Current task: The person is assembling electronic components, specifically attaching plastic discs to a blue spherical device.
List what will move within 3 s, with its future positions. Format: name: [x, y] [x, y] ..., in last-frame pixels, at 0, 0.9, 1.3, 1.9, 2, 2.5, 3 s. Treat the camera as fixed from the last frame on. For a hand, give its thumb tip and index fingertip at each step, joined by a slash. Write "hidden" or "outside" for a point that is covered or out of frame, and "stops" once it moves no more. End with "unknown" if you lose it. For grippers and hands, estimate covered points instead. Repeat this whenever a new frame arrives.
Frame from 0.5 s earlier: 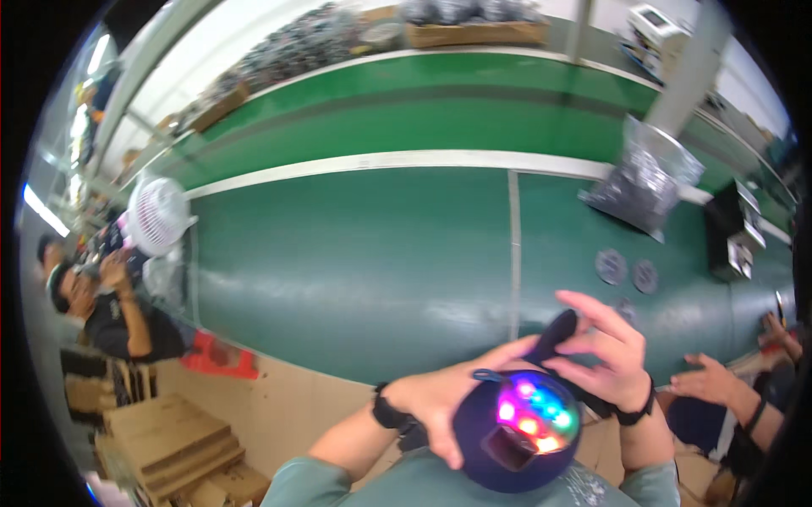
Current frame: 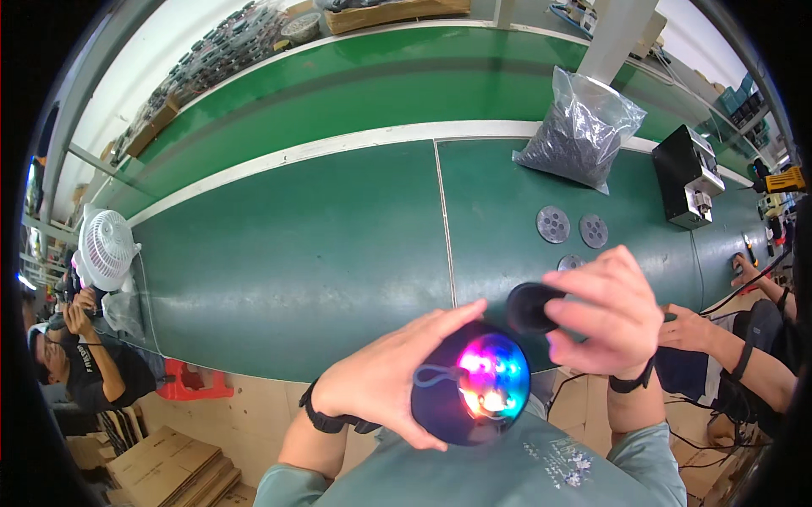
blue spherical speaker with LED lights: [471, 384] [478, 367] [479, 361] [481, 360] [482, 360] [475, 350] [475, 350]
black plastic disc cap: [534, 308] [514, 330] [514, 325] [514, 327] [513, 328] [508, 351] [486, 359]
left hand: [440, 447]/[474, 306] [466, 433]/[485, 300] [473, 420]/[482, 297] [480, 422]/[484, 292] [480, 422]/[485, 292] [465, 417]/[486, 317] [460, 422]/[468, 349]
right hand: [550, 329]/[557, 303] [540, 363]/[521, 338] [531, 362]/[517, 339] [534, 361]/[516, 340] [534, 364]/[513, 341] [517, 389]/[496, 371] [495, 416]/[485, 381]

